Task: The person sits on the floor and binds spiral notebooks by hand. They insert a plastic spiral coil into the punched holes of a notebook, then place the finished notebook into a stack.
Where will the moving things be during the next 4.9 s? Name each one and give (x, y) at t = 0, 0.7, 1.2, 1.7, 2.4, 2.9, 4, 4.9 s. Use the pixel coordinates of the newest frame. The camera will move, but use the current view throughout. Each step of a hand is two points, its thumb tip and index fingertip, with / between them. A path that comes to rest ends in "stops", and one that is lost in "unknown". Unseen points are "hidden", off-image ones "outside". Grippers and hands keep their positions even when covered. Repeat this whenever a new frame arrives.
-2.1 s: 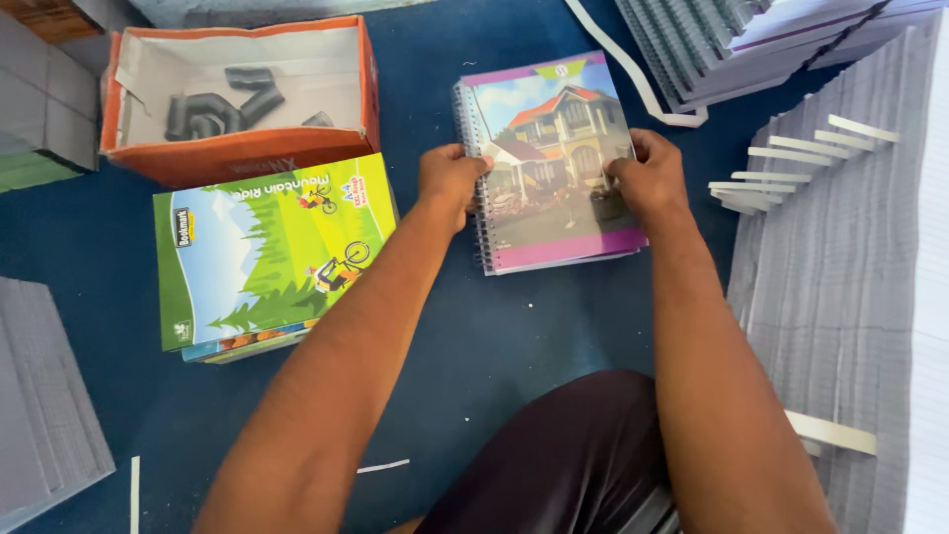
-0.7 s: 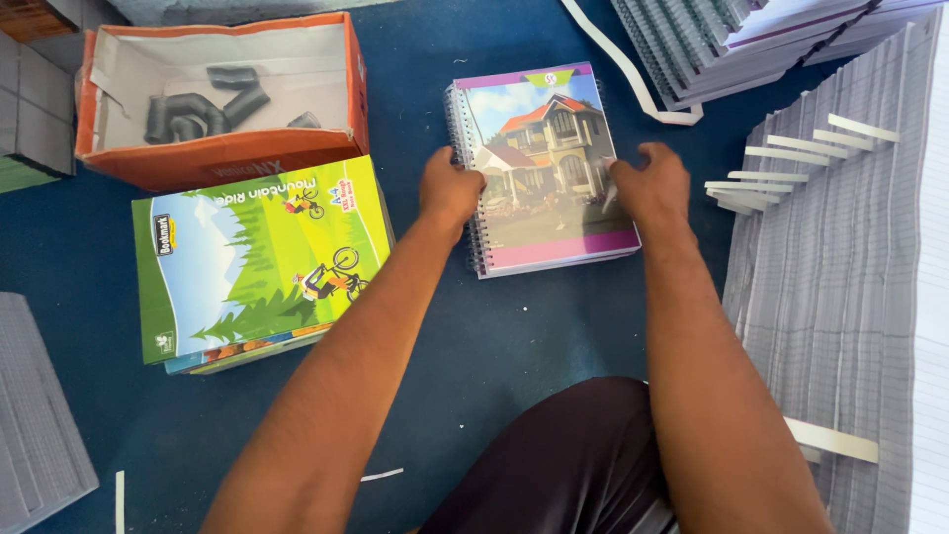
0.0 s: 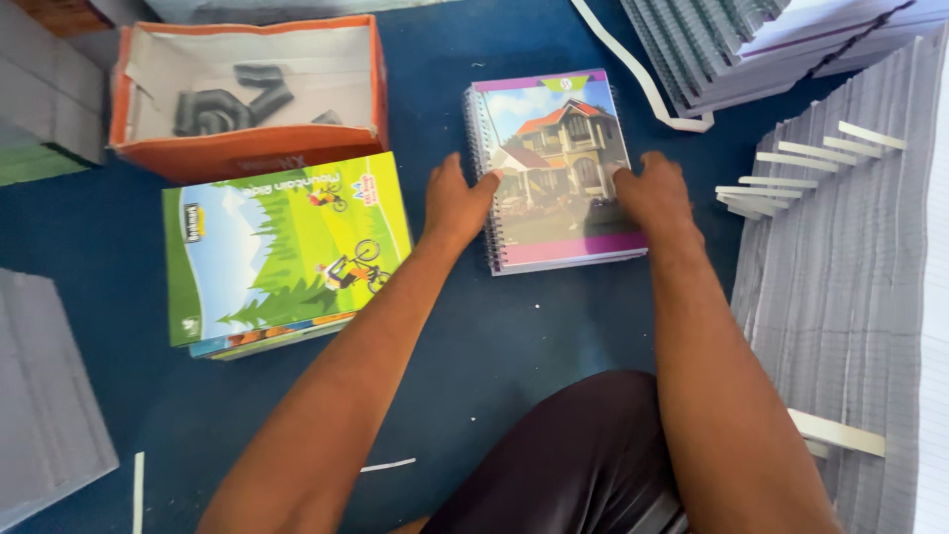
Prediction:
spiral-bound notebook with house cover: (558, 171) (500, 226) stops
left hand: (496, 173)/(455, 152) (380, 285)/(365, 250) (300, 355)/(287, 324) (287, 360)/(279, 329) outside outside outside outside
right hand: (617, 171)/(645, 156) (410, 270)/(407, 238) (356, 352)/(351, 324) (345, 355)/(345, 327) (347, 355)/(348, 321) (347, 343)/(349, 306) (350, 343)/(346, 303) outside

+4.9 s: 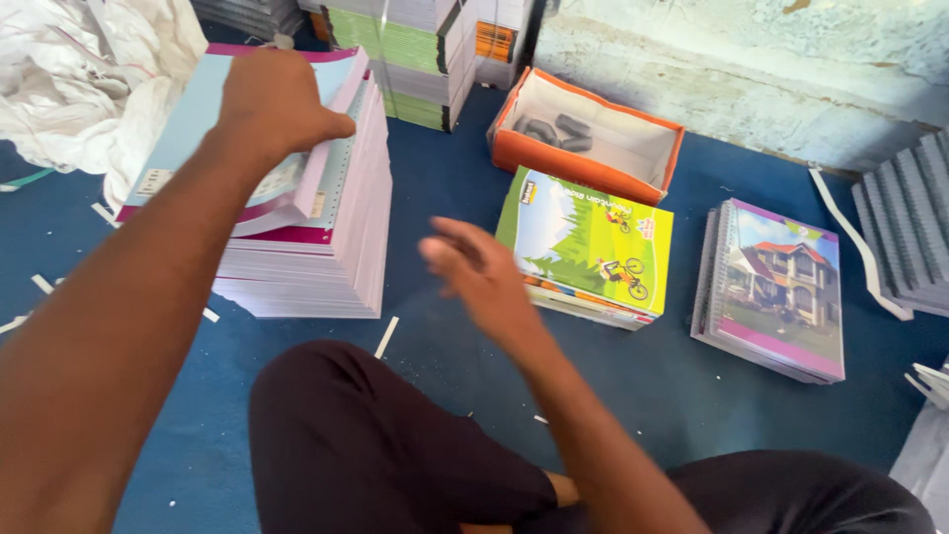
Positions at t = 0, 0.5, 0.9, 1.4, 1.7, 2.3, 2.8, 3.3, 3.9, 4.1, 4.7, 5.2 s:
unbound punched notebook: (237, 141) (239, 138) (261, 142) (420, 156) (555, 167) (620, 292) (595, 262) (571, 279) (569, 275) (573, 275) (624, 215) (621, 235)
left hand: (345, 126)/(299, 103) (351, 132)/(316, 84) (385, 154)/(345, 102) (449, 160)/(435, 164) (497, 176)/(501, 188) (460, 220)/(551, 283) (513, 244)/(529, 241) (507, 262)/(515, 254) (506, 264)/(508, 251) (511, 264)/(515, 246) (542, 218)/(546, 188) (551, 231)/(540, 191)
right hand: (436, 252)/(438, 227) (293, 170)/(279, 187) (310, 184)/(300, 182) (502, 179)/(488, 172) (638, 176)/(619, 150) (762, 320)/(710, 278) (722, 322)/(668, 274) (655, 339)/(629, 306) (651, 327)/(658, 294) (660, 278)/(680, 252) (715, 244)/(725, 222) (713, 268)/(720, 234)

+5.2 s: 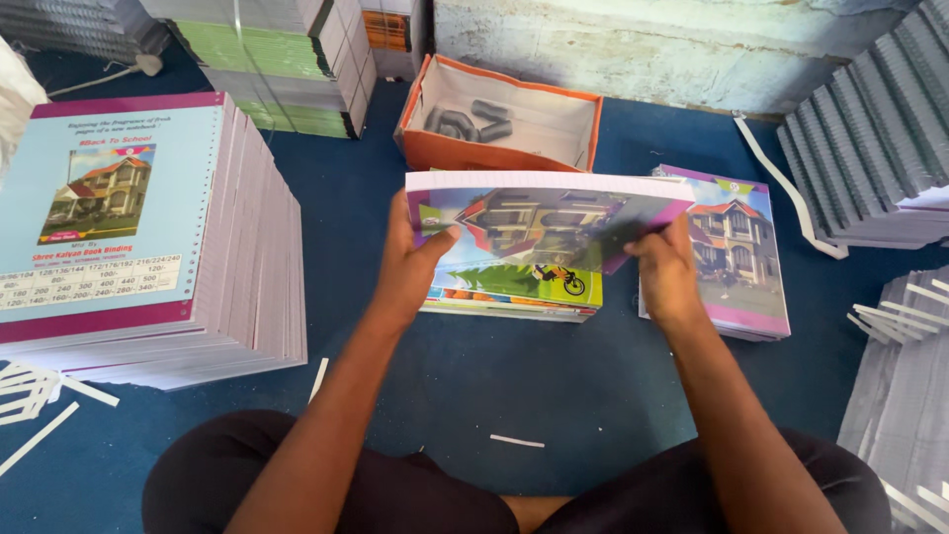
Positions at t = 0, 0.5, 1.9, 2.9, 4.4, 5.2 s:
unbound punched notebook: (541, 220) (537, 217) (528, 232) (522, 254) (522, 253) (540, 228)
left hand: (459, 234)/(440, 191) (447, 228)/(430, 200) (444, 238)/(443, 221) (448, 254)/(439, 246) (453, 256)/(446, 233) (520, 134)/(525, 123)
right hand: (636, 243)/(638, 206) (618, 232)/(624, 204) (604, 251)/(605, 224) (594, 269)/(604, 257) (528, 262)/(534, 253) (526, 253)/(535, 250)

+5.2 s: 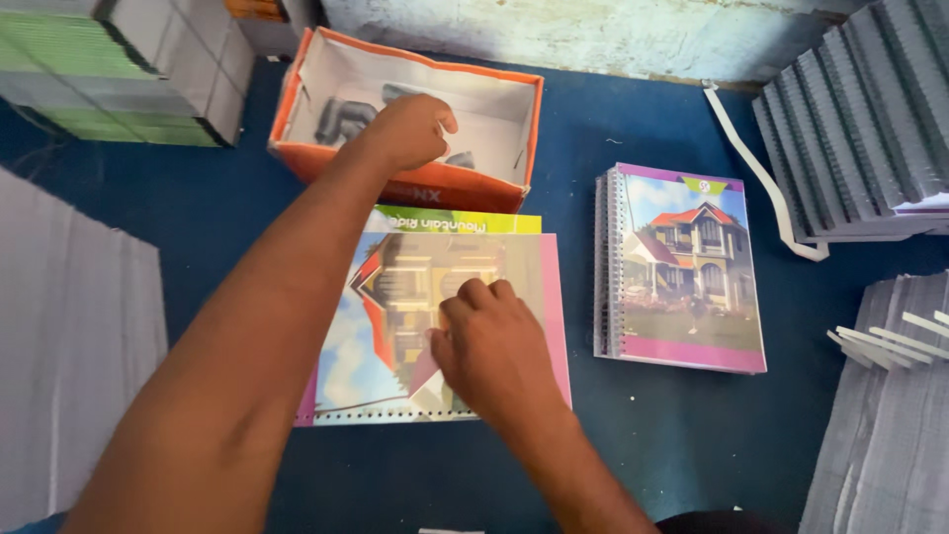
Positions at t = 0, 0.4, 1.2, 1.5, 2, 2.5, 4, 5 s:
unbound punched notebook: (437, 326) (444, 323) (450, 330) (444, 373) (407, 435) stops
gray plastic spiral coil: (458, 160) (454, 165) (457, 96) (415, 206) (381, 462) (386, 482) (353, 504) (131, 429)
left hand: (442, 148)/(450, 131) (444, 168)/(431, 147) (456, 105)/(447, 102) (440, 223)/(444, 197) (413, 449)/(403, 400) (423, 474)/(429, 419) (364, 452)/(382, 447) (121, 354)/(137, 353)
right hand: (438, 336)/(449, 329) (433, 345)/(445, 336) (455, 340)/(463, 330) (468, 355)/(470, 345) (451, 405)/(436, 402) (450, 453)/(439, 444) (574, 365)/(576, 383) (879, 312)/(881, 326)

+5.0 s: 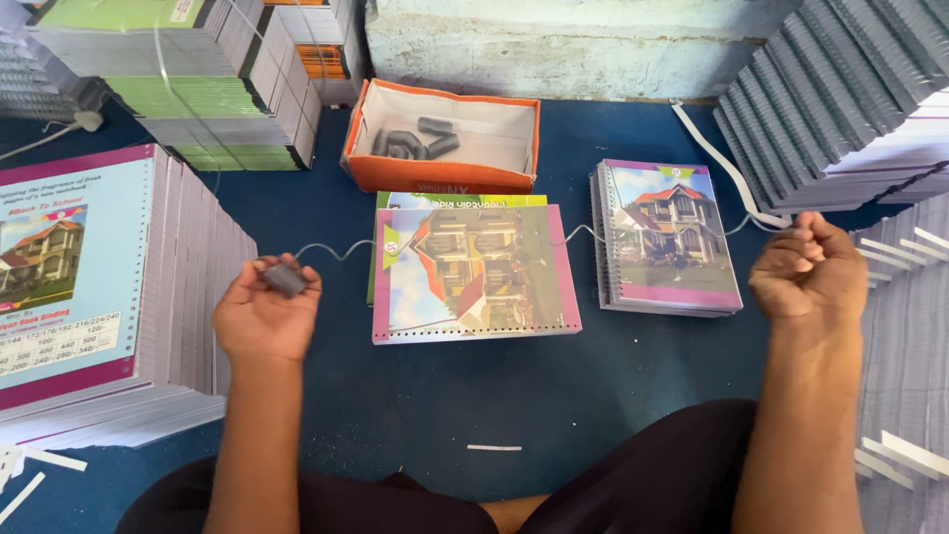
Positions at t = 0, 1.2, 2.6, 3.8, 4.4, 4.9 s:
gray plastic spiral coil: (285, 277) (499, 289) (485, 321) (544, 268) (494, 240) (503, 234)
left hand: (244, 267)/(257, 266) (469, 313)/(469, 309) (499, 334)/(500, 315) (470, 316)/(469, 326) (296, 252)/(307, 255) (203, 249)/(216, 252)
right hand: (810, 214)/(811, 222) (582, 244)/(571, 257) (510, 302)/(500, 303) (623, 224)/(612, 229) (700, 218)/(690, 223) (822, 208)/(819, 217)

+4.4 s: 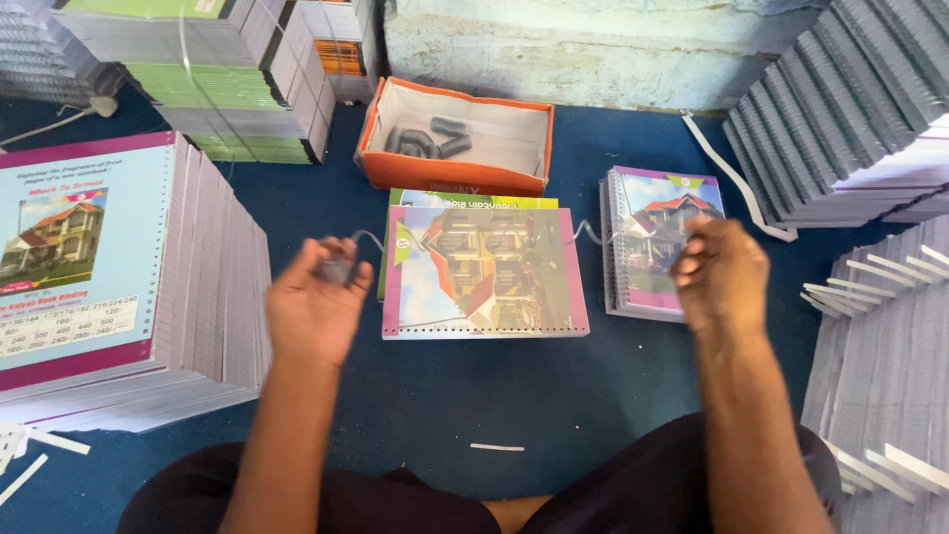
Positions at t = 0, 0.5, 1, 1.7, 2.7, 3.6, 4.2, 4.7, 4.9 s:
gray plastic spiral coil: (504, 240) (513, 235) (517, 232) (538, 268) (519, 271) (503, 283) (511, 271) (519, 275) (567, 239)
left hand: (305, 244)/(317, 248) (212, 238)/(226, 241) (253, 234)/(267, 238) (497, 316)/(493, 307) (490, 312)/(488, 304) (501, 320)/(472, 299) (486, 306)/(494, 304) (430, 288)/(439, 292) (358, 263)/(371, 264)
right hand: (708, 227)/(699, 231) (829, 221)/(826, 231) (788, 214)/(779, 220) (586, 244)/(578, 245) (518, 297)/(535, 246) (511, 310)/(504, 307) (516, 297)/(511, 294) (573, 257)/(562, 268) (635, 232)/(629, 242)

